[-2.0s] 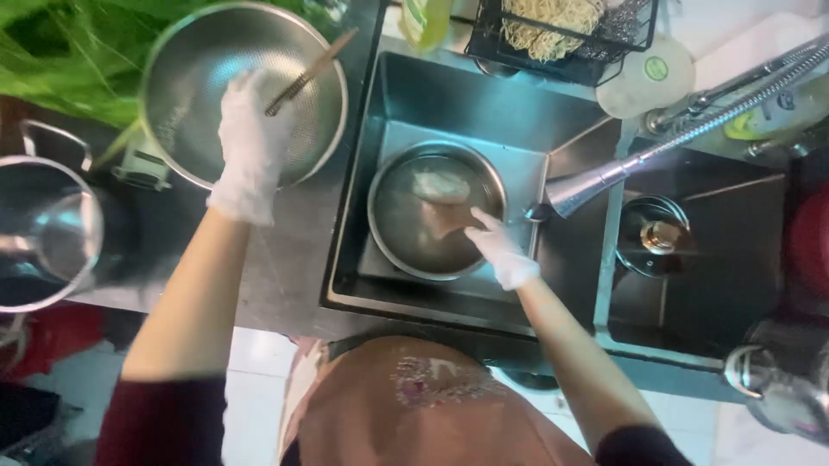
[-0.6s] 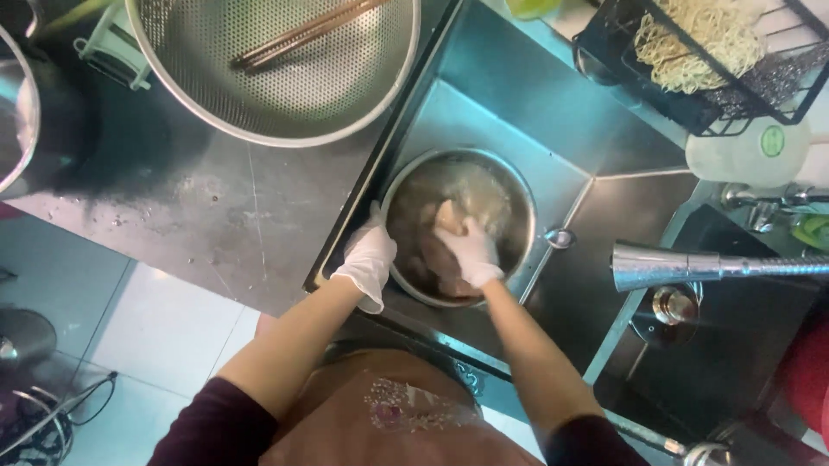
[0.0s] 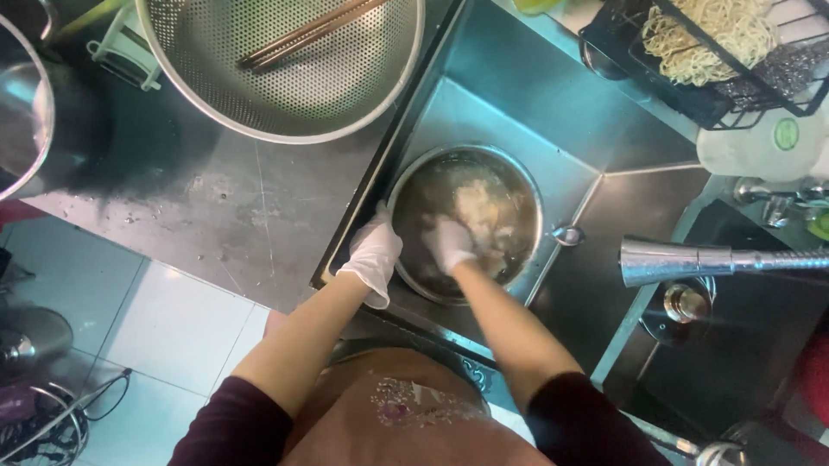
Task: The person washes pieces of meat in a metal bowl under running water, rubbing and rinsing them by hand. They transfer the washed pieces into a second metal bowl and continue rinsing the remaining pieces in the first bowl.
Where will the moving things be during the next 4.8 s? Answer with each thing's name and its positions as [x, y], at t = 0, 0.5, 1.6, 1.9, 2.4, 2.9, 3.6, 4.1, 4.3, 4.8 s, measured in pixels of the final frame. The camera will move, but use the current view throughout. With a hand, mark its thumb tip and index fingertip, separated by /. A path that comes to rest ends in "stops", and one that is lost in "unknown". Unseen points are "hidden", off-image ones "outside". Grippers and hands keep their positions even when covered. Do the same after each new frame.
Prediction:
long tapered piece of meat: [476, 261] [490, 251] [431, 272] [432, 261] hidden hidden hidden hidden hidden hidden
thick pale piece of meat: [477, 205] [483, 208] [463, 220] [446, 205] [459, 243] [445, 246] [441, 239] stops
small chunk of meat: hidden hidden hidden hidden hidden hidden [484, 233] [503, 235] [503, 231] hidden
left hand: [387, 239]/[380, 210] [387, 241]/[383, 218] [389, 239]/[386, 220] [389, 237]/[386, 225] [392, 237]/[388, 229] [390, 235]/[386, 229] [392, 236]/[387, 234] [391, 240]/[389, 224] [390, 238]/[385, 220] [391, 247]/[385, 229]
right hand: [424, 225]/[428, 224] [431, 226]/[421, 211] [466, 226]/[484, 215] [440, 228]/[455, 189] [455, 215]/[473, 196] [479, 209]/[485, 218] [485, 217]/[489, 206] [507, 212]/[500, 195] [501, 209]/[501, 195] [462, 220]/[484, 208]

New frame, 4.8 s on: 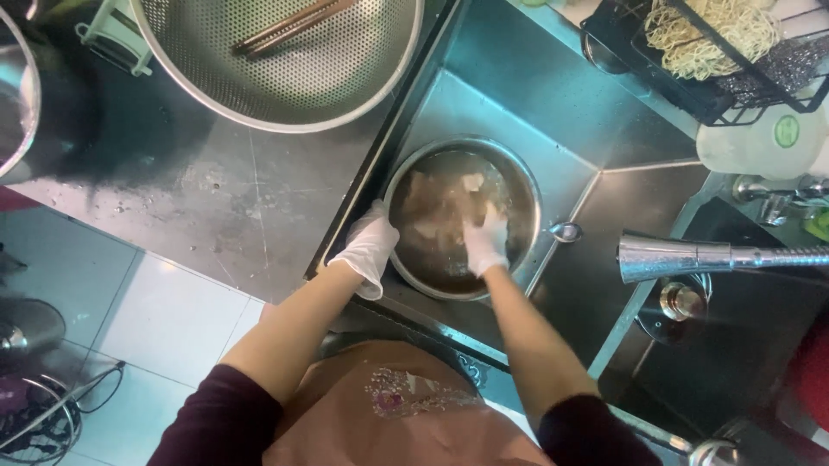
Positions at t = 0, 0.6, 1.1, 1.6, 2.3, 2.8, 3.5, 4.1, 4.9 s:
long tapered piece of meat: hidden hidden [494, 211] [498, 235] [504, 219] [494, 219] [481, 219] [485, 214] [485, 249]
thick pale piece of meat: [438, 223] [448, 213] [455, 197] [480, 204] [473, 201] [462, 203] [460, 193] stops
left hand: [391, 240]/[385, 221] [386, 232]/[383, 215] [389, 229]/[385, 212] [395, 241]/[388, 225] [393, 233]/[384, 212] [391, 234]/[387, 219] [390, 236]/[384, 222] [393, 234]/[388, 221] [496, 240]/[472, 204]
right hand: [463, 213]/[486, 201] [484, 192]/[487, 197] [423, 245]/[431, 237] [428, 251]/[427, 233] [410, 238]/[419, 200] [459, 207]/[470, 209] [474, 214]/[482, 207] [482, 217]/[479, 210] [489, 231]/[507, 183]

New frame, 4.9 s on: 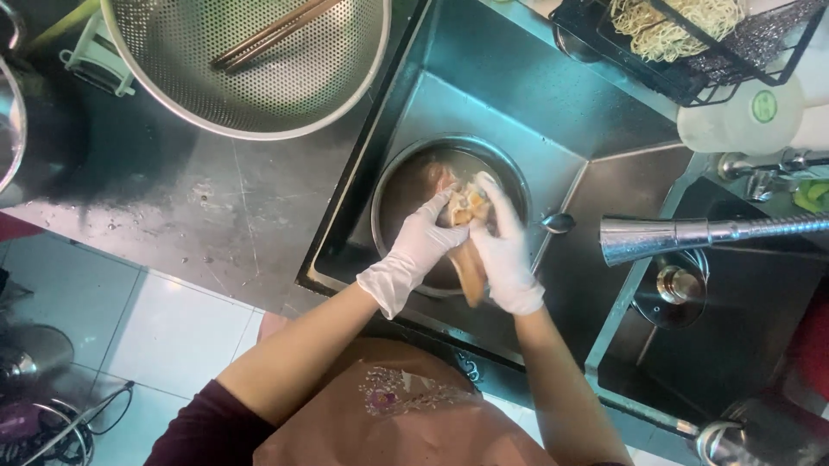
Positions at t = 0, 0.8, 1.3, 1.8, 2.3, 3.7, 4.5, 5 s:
long tapered piece of meat: [468, 241] [480, 233] [480, 226] [479, 235] [485, 242] [487, 242] [483, 248] [483, 257]
left hand: [479, 232]/[455, 199] [491, 218]/[467, 181] [492, 191]/[477, 163] [478, 195]/[468, 176] [478, 211]/[467, 187] [483, 200]/[474, 178] [471, 216]/[461, 200] [473, 229]/[463, 209]
right hand: [469, 222]/[482, 173] [473, 179]/[491, 164] [496, 180]/[502, 163] [480, 205]/[492, 171] [478, 213]/[484, 181] [488, 206]/[504, 173] [471, 213]/[469, 184] [466, 221]/[463, 195]

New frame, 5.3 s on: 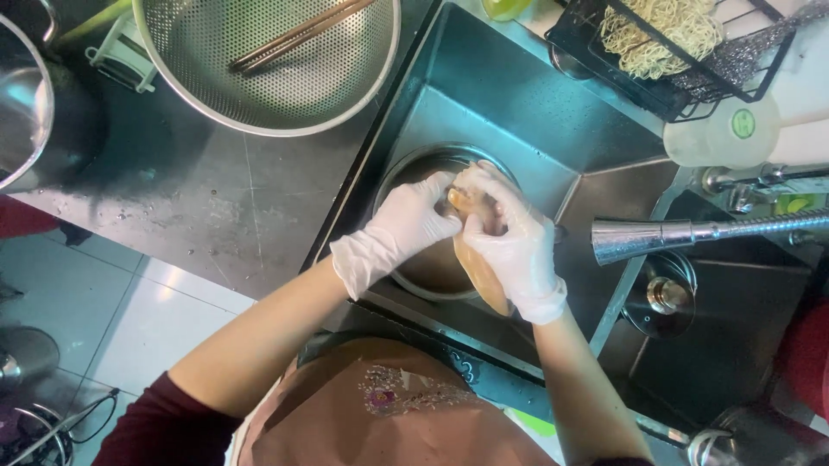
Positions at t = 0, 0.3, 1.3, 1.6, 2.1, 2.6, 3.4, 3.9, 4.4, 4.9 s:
long tapered piece of meat: [478, 246] [476, 226] [447, 232] [457, 262] [456, 267] hidden hidden hidden hidden hidden
thick pale piece of meat: hidden hidden [443, 184] [443, 184] [440, 195] [430, 200] [458, 229] [453, 209] [436, 211] [442, 229]
left hand: [471, 222]/[460, 190] [477, 197]/[467, 168] [447, 252]/[442, 247] [418, 243]/[418, 242] [410, 232]/[408, 229] [406, 218]/[402, 220] [455, 213]/[450, 200] [468, 208]/[438, 161] [445, 178]/[457, 173] [413, 203]/[424, 226]
right hand: [464, 209]/[473, 172] [472, 207]/[495, 172] [440, 215]/[451, 214] [450, 196]/[466, 187] [454, 214]/[460, 209] [420, 208]/[435, 190] [452, 230]/[476, 201] [450, 213]/[473, 189] [446, 227]/[453, 217] [450, 187]/[455, 186]

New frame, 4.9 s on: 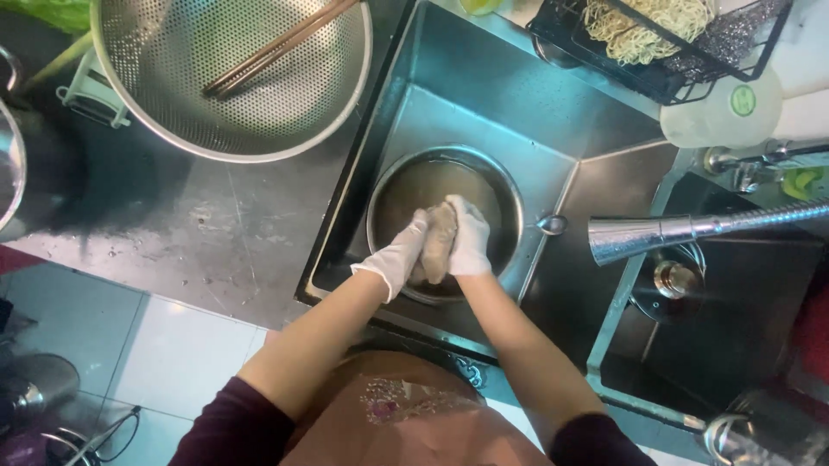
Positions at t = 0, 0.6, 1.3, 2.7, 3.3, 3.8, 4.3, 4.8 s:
thick pale piece of meat: [439, 241] [443, 195] [443, 195] [443, 195] [443, 195] hidden hidden hidden
left hand: [407, 218]/[421, 238] [384, 215]/[388, 209] [386, 226]/[394, 221] [388, 228]/[392, 224] [412, 242]/[414, 229] [427, 272]/[427, 254] unknown
right hand: [443, 198]/[448, 197] [394, 231]/[408, 218] [406, 216]/[424, 216] [416, 235]/[425, 230] [491, 238]/[488, 214] [543, 354]/[535, 336] unknown

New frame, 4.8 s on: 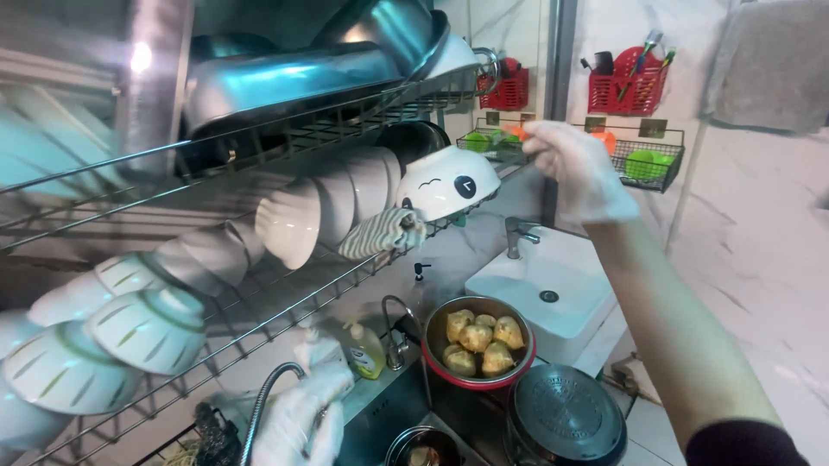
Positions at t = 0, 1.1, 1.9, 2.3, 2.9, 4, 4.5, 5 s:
dark shallow metal bowl: [414, 140] [423, 136] [475, 119] [587, 165] outside outside outside outside
left hand: [334, 409]/[348, 372] [341, 246]/[318, 209] [350, 237]/[325, 209] [354, 285]/[348, 256] outside outside outside outside
right hand: [532, 156]/[519, 133] [451, 122]/[449, 132] [516, 133]/[521, 133] [618, 231]/[630, 203] outside outside outside outside

